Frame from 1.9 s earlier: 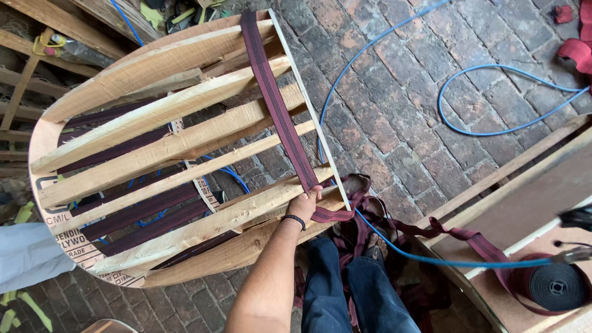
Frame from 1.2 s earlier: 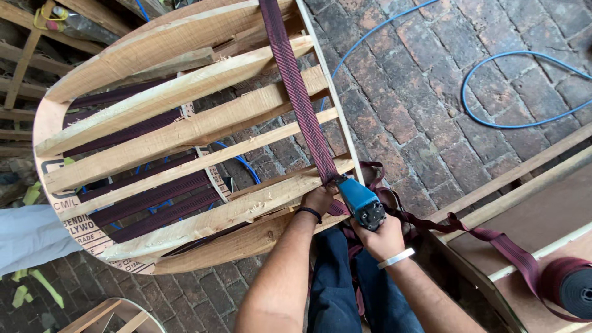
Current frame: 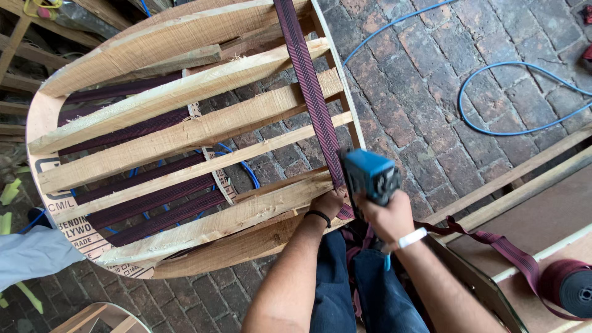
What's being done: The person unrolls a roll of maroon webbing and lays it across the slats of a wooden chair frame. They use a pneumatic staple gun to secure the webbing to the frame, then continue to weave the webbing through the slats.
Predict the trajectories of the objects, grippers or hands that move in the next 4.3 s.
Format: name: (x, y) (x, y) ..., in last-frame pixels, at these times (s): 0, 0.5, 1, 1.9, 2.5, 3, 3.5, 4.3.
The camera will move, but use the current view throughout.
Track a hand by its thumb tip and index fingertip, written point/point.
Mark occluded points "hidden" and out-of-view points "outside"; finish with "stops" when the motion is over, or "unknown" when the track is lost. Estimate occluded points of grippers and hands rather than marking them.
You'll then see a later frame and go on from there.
curved slatted wooden chair frame: (196, 137) (199, 137) (204, 135) (198, 130) (197, 114) (199, 112) (209, 130) (209, 107)
blue pneumatic staple gun: (368, 180) (341, 149) (336, 101) (292, 20) outside outside (496, 59) outside
maroon webbing strap: (314, 100) (325, 93) (323, 100) (323, 100) (323, 100) (323, 100) (307, 118) (266, 92)
left hand: (345, 188)/(343, 202) (354, 197)/(353, 199) (257, 68)/(250, 63) (246, 60)/(245, 74) (250, 70)/(247, 84) (252, 74)/(248, 86) (238, 66)/(235, 74) (280, 117)/(257, 96)
right hand: (360, 201)/(362, 201) (348, 172)/(351, 168) (346, 145)/(353, 141) (319, 86)/(327, 89) (301, 8)/(306, 15) (297, 18)/(304, 23) (487, 68)/(486, 75) outside

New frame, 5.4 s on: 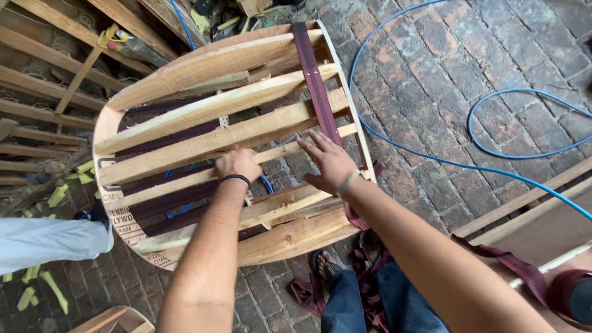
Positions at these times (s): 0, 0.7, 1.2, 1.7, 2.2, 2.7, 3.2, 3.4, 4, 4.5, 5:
curved slatted wooden chair frame: (236, 148) (219, 155) (218, 206) (216, 236) (197, 264) (219, 261) (241, 230) (244, 217) (261, 245) (222, 283) (206, 287)
blue pneumatic staple gun: hidden hidden outside outside outside outside outside outside outside hidden (151, 208)
maroon webbing strap: (324, 116) (305, 116) (332, 143) (334, 193) (339, 256) (322, 238) (355, 231) (360, 225) (370, 225) (359, 249) (323, 251)
left hand: (259, 168)/(256, 156) (255, 181)/(252, 180) (285, 275)/(270, 243) (291, 199)/(281, 181) (287, 299)/(297, 278) (313, 327)/(312, 300) (334, 210)/(314, 222) (343, 232)/(314, 240) (348, 240)/(321, 248) (358, 235)/(328, 249) (346, 240)/(325, 255)
right hand: (303, 180)/(300, 142) (295, 199)/(285, 158) (348, 300)/(324, 249) outside/(328, 310) (346, 190)/(379, 163) (350, 203)/(348, 168) (414, 191)/(415, 185) (563, 200)/(549, 203) outside (435, 145)/(443, 151) (329, 136)/(338, 143)

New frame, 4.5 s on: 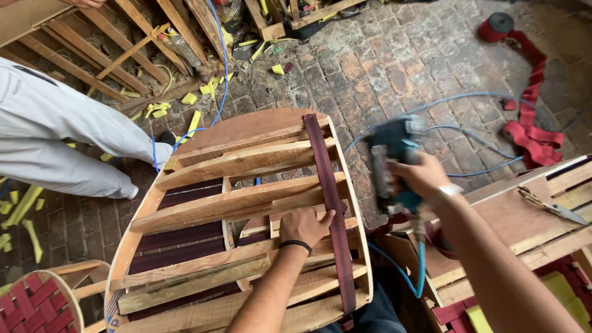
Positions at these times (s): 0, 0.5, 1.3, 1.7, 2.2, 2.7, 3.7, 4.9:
curved slatted wooden chair frame: (242, 227) (228, 230) (235, 221) (233, 222) (246, 223) (254, 227) (260, 186) (247, 188)
blue pneumatic staple gun: (396, 162) (280, 147) (289, 183) (303, 189) (315, 183) (327, 183) (348, 186) outside
maroon webbing strap: (335, 211) (313, 208) (318, 203) (318, 203) (318, 203) (326, 190) (316, 137) (309, 151)
left hand: (336, 212)/(314, 221) (327, 213)/(312, 223) (317, 201)/(310, 219) (312, 202)/(305, 211) (307, 203)/(305, 208) (292, 206)/(271, 185) (275, 173)/(271, 169) (263, 185)/(261, 176)
right hand: (390, 165)/(395, 170) (329, 148)/(334, 154) (352, 189)/(357, 190) (348, 197)/(355, 200) (352, 190)/(353, 190) (355, 198)/(359, 200) (358, 193)/(362, 194) (554, 169)/(542, 152)

